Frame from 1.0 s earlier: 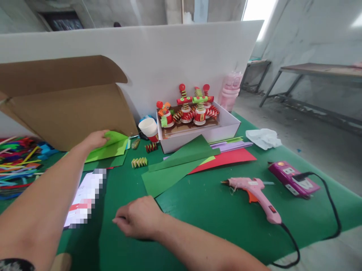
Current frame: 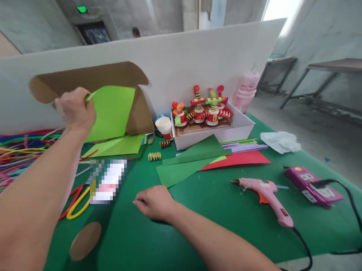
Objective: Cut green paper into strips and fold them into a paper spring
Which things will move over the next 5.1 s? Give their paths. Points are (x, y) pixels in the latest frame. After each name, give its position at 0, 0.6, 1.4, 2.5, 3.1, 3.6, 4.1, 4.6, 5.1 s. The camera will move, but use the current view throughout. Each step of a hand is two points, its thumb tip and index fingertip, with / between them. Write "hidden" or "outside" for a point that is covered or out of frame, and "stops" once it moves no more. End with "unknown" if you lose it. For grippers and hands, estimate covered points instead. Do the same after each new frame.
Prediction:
light green paper sheet: (109, 113) (169, 232) (176, 245) (164, 250) outside (168, 251) (167, 249) (167, 258) (170, 234)
left hand: (93, 97)/(89, 95) outside (132, 261)/(141, 233) outside/(127, 255) outside outside (113, 270)/outside outside (113, 258)/(119, 253)
right hand: (133, 203)/(136, 205) (251, 212)/(209, 208) (217, 215)/(219, 187) (235, 270)/(203, 245) outside/(219, 270) (226, 255)/outside (227, 243)/(236, 258) (229, 251)/(236, 263) (230, 240)/(235, 249)

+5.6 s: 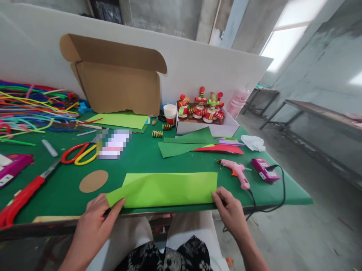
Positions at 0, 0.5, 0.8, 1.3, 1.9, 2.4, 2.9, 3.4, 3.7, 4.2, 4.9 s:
light green paper sheet: (167, 190) (165, 192) (163, 193) (167, 191) (168, 193) (169, 195) (167, 199) (170, 200) (173, 184) (166, 190) (169, 189)
left hand: (123, 201)/(120, 207) (121, 193)/(121, 200) (120, 197)/(120, 204) (118, 194)/(119, 201) (110, 212)/(118, 210) (116, 201)/(114, 212) (110, 205)/(114, 212) (132, 212)/(144, 196) (133, 196)/(151, 180) (111, 199)/(119, 191) (118, 204)/(129, 191)
right hand: (212, 191)/(216, 203) (204, 187)/(210, 199) (203, 187)/(210, 200) (201, 190)/(207, 197) (212, 198)/(212, 203) (208, 194)/(217, 207) (200, 196)/(212, 206) (201, 195)/(212, 203) (170, 200)/(171, 171) (162, 209)/(151, 194) (164, 209)/(152, 196)

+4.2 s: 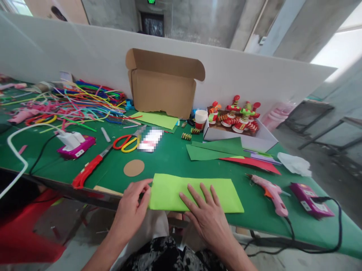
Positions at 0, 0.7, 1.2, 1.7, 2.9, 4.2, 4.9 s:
light green paper sheet: (193, 193) (195, 193) (195, 195) (189, 195) (191, 193) (194, 194) (215, 247)
left hand: (149, 188)/(153, 182) (150, 194)/(159, 185) (150, 196)/(162, 185) (174, 209)/(182, 193) (162, 202)/(178, 193) (171, 186)/(169, 172) (164, 224)/(189, 233)
right hand: (186, 210)/(179, 193) (187, 211)/(179, 195) (184, 213)/(178, 195) (195, 206)/(190, 190) (186, 200)/(184, 183) (192, 198)/(189, 181) (225, 191)/(213, 169)

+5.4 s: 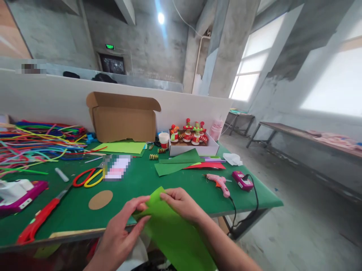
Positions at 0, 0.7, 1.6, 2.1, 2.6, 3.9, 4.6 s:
light green paper sheet: (176, 235) (174, 240) (173, 243) (146, 202) (154, 199) (155, 202) (157, 208)
left hand: (146, 214)/(149, 202) (156, 203)/(149, 216) (159, 202)/(155, 204) unknown
right hand: (159, 194)/(168, 205) (157, 203)/(164, 214) (153, 209)/(158, 213) (195, 193)/(195, 193) (189, 184)/(189, 184) (186, 177)/(183, 167) (173, 187)/(170, 182)

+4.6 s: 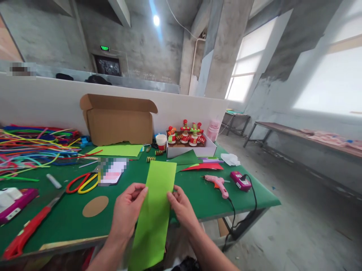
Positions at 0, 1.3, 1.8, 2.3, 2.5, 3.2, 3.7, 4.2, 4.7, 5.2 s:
light green paper sheet: (155, 213) (155, 208) (156, 216) (156, 226) (158, 219) (151, 215) (152, 216) (158, 202) (158, 202) (160, 204)
left hand: (150, 187)/(146, 187) (105, 182)/(109, 174) (113, 193)/(115, 189) (112, 205)/(122, 201) (121, 203)/(119, 202) (115, 205)/(118, 200) (114, 204)/(121, 196) (119, 203)/(131, 207) (146, 253)/(149, 207) (130, 237)/(145, 207)
right hand: (171, 190)/(168, 185) (182, 209)/(180, 202) (184, 214)/(181, 205) (187, 216)/(181, 210) (196, 194)/(184, 197) (190, 204)/(185, 196) (191, 202)/(185, 195) (190, 189)/(198, 199) (172, 219)/(173, 196) (174, 240)/(169, 203)

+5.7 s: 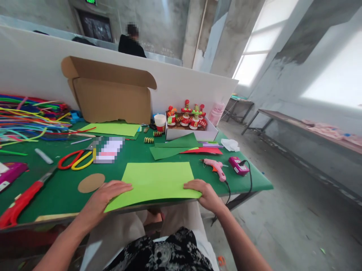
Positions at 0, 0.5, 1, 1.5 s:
left hand: (115, 205)/(133, 191) (119, 193)/(107, 207) (122, 187)/(117, 197) (120, 185)/(114, 195)
right hand: (193, 193)/(181, 189) (190, 183)/(194, 195) (189, 179)/(194, 189) (190, 176)/(190, 183)

